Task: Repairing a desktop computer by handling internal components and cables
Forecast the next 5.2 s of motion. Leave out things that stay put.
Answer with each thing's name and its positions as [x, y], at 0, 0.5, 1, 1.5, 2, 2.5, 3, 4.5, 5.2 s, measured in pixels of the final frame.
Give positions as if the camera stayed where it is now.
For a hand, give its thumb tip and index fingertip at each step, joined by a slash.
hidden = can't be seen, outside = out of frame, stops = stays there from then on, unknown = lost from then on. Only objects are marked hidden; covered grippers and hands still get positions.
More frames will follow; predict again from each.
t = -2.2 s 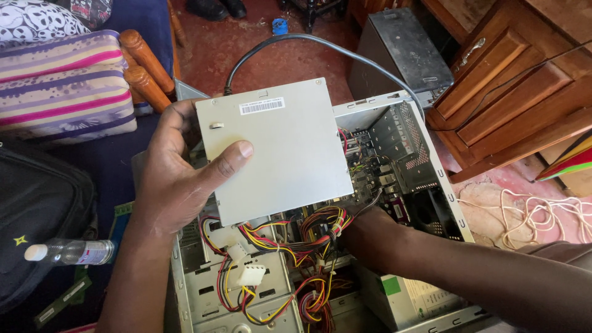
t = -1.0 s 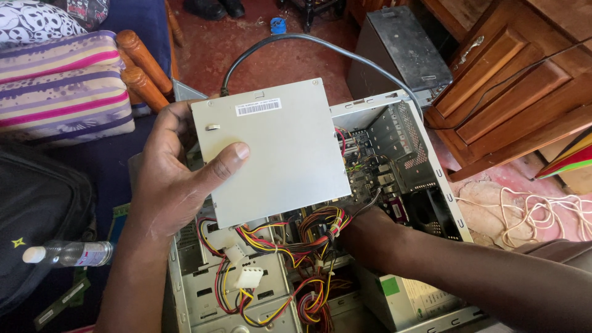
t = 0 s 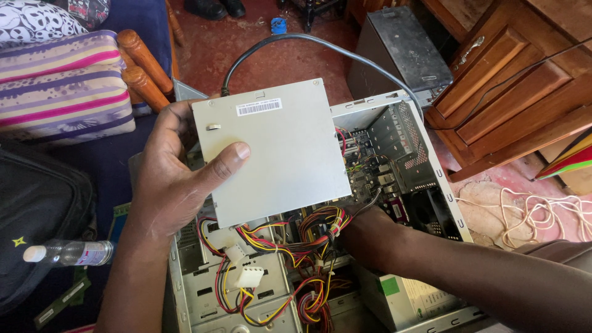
grey power supply unit: [272, 151] [272, 151] [272, 151] [272, 151] [273, 152] [271, 159] [269, 171] [306, 166] [254, 193]
left hand: [239, 150]/[215, 109] [239, 150]/[214, 109] [239, 150]/[214, 109] [239, 151]/[215, 109] [238, 151]/[214, 107] [240, 154]/[217, 109] [241, 164]/[220, 108] [197, 213]/[200, 186] [212, 207]/[175, 143]
right hand: [351, 234]/[319, 226] [353, 234]/[332, 228] [352, 234]/[330, 229] [351, 234]/[328, 229] [362, 255]/[356, 260] [375, 196]/[398, 215] [421, 235]/[403, 270] [345, 224]/[323, 111] [274, 259]/[307, 144]

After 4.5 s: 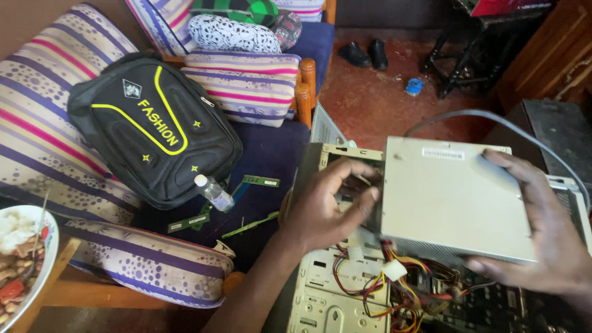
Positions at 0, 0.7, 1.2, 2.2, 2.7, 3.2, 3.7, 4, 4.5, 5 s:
grey power supply unit: [455, 200] [416, 198] [426, 188] [417, 176] [403, 157] [392, 169] [408, 177] [410, 176] [491, 181] [448, 189]
left hand: [375, 191]/[375, 176] [392, 191]/[374, 141] [497, 240]/[392, 112] [405, 152]/[414, 160] [408, 188]/[349, 106] [396, 214]/[364, 157] [402, 219]/[380, 156] [402, 218]/[381, 154] [498, 213]/[518, 167] [464, 215]/[454, 175]
right hand: [474, 265]/[495, 161] [397, 261]/[476, 179] [410, 248]/[495, 178] [437, 217]/[460, 103] [408, 203]/[443, 100] [467, 204]/[457, 175] [464, 221]/[450, 206] [465, 219]/[460, 206] [507, 204]/[494, 188] outside

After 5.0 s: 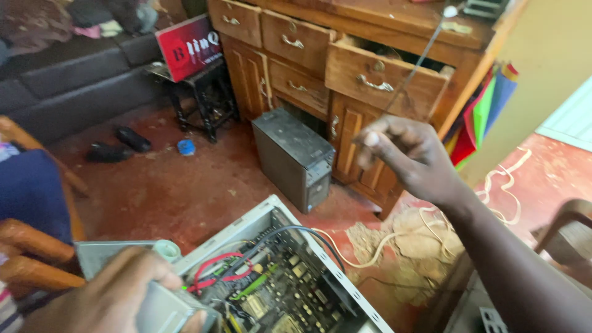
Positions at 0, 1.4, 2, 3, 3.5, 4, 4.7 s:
grey power supply unit: [174, 313] outside outside [239, 318] outside outside outside
black power cable: [289, 228] [289, 228] [289, 228] [289, 228] [289, 228] [271, 219] [288, 205]
VGA cable with blue plug: [405, 81] [359, 122] [380, 109] [373, 110] stops
left hand: [207, 320]/[172, 293] [169, 320]/[161, 323] [201, 305]/[187, 305] [218, 290]/[200, 285] outside/[225, 319] outside outside/[219, 325]
right hand: [368, 137]/[359, 151] [300, 217]/[287, 211] [329, 198]/[317, 192] unknown

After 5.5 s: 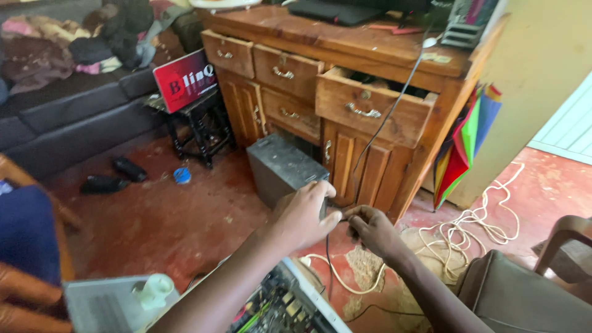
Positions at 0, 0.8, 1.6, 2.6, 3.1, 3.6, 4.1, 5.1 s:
black power cable: [327, 240] [330, 238] [329, 232] [342, 237] [329, 231] [308, 243] [347, 243] [346, 283]
VGA cable with blue plug: [375, 137] [388, 117] [369, 131] [350, 132] [383, 118] [319, 138] [341, 212] [381, 208]
left hand: [333, 214]/[331, 196] [357, 184]/[354, 196] [336, 167]/[336, 175] [352, 167]/[358, 179] [368, 174]/[370, 190] [329, 168]/[337, 188] [370, 248]/[356, 263] [347, 293]/[335, 289]
right hand: [351, 217]/[345, 216] [368, 138]/[372, 139] [341, 162]/[338, 162] [347, 192]/[346, 185] [382, 132]/[379, 157] [322, 200]/[320, 224] [356, 257]/[346, 274] [381, 283]/[377, 294]

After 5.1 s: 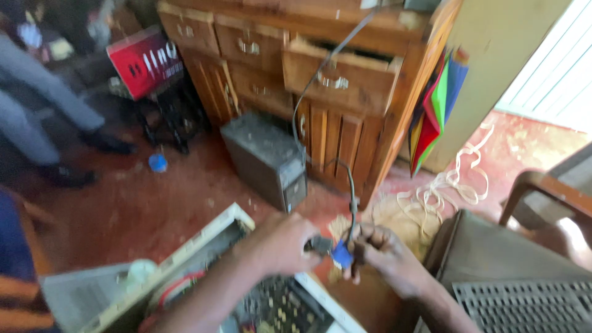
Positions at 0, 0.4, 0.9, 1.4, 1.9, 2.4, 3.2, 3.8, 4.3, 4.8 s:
black power cable: [318, 245] [322, 260] [324, 237] [341, 288] [314, 241] [303, 254] [324, 258] [319, 261] [317, 260] [322, 264]
VGA cable with blue plug: [342, 166] [349, 180] [365, 176] [368, 208] [362, 199] [356, 210] [351, 211] [349, 207] [378, 209] [391, 215]
open desktop computer case: [231, 296] [231, 296] [231, 296] [254, 330] [270, 299] [273, 298] [276, 295] stops
left hand: [318, 254]/[307, 252] [324, 278]/[304, 271] [336, 259]/[348, 239] [341, 306]/[328, 300] [305, 249]/[306, 256] [290, 255]/[307, 257] [307, 255]/[310, 263] [309, 260]/[320, 265] [311, 263]/[320, 267] [313, 264]/[321, 269]
right hand: [350, 242]/[347, 252] [345, 265]/[343, 261] [366, 244]/[363, 237] [354, 289]/[351, 285] [335, 274]/[332, 266] [335, 278]/[333, 275] [319, 275]/[325, 273] [321, 275]/[317, 272] [343, 271]/[332, 268] [324, 272]/[326, 277]

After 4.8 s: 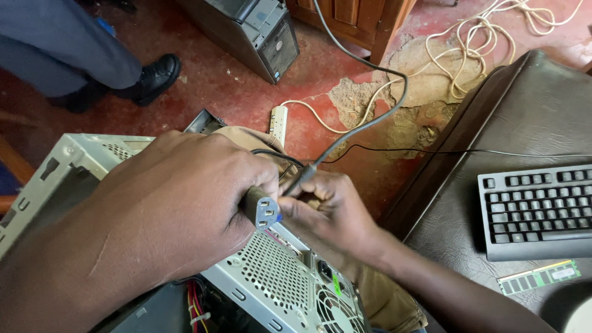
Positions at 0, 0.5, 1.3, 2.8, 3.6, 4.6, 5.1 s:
black power cable: [262, 209] [260, 215] [272, 210] [272, 190] [277, 188] [278, 187] [282, 187]
VGA cable with blue plug: [400, 100] [417, 112] [411, 114] [395, 100] [379, 125] [369, 133] [370, 132]
open desktop computer case: [185, 271] [179, 274] [143, 291] outside outside outside outside
left hand: [242, 216]/[262, 215] [238, 216]/[255, 207] [259, 215]/[258, 213] [263, 204]/[244, 195] [252, 193]/[244, 186] [255, 192]/[245, 190] [257, 191]/[246, 188]
right hand: [276, 207]/[282, 210] [276, 198]/[287, 221] [279, 220]/[282, 222] [261, 207]/[261, 210] [265, 229]/[281, 242] [261, 231]/[275, 246] [264, 227]/[273, 243]

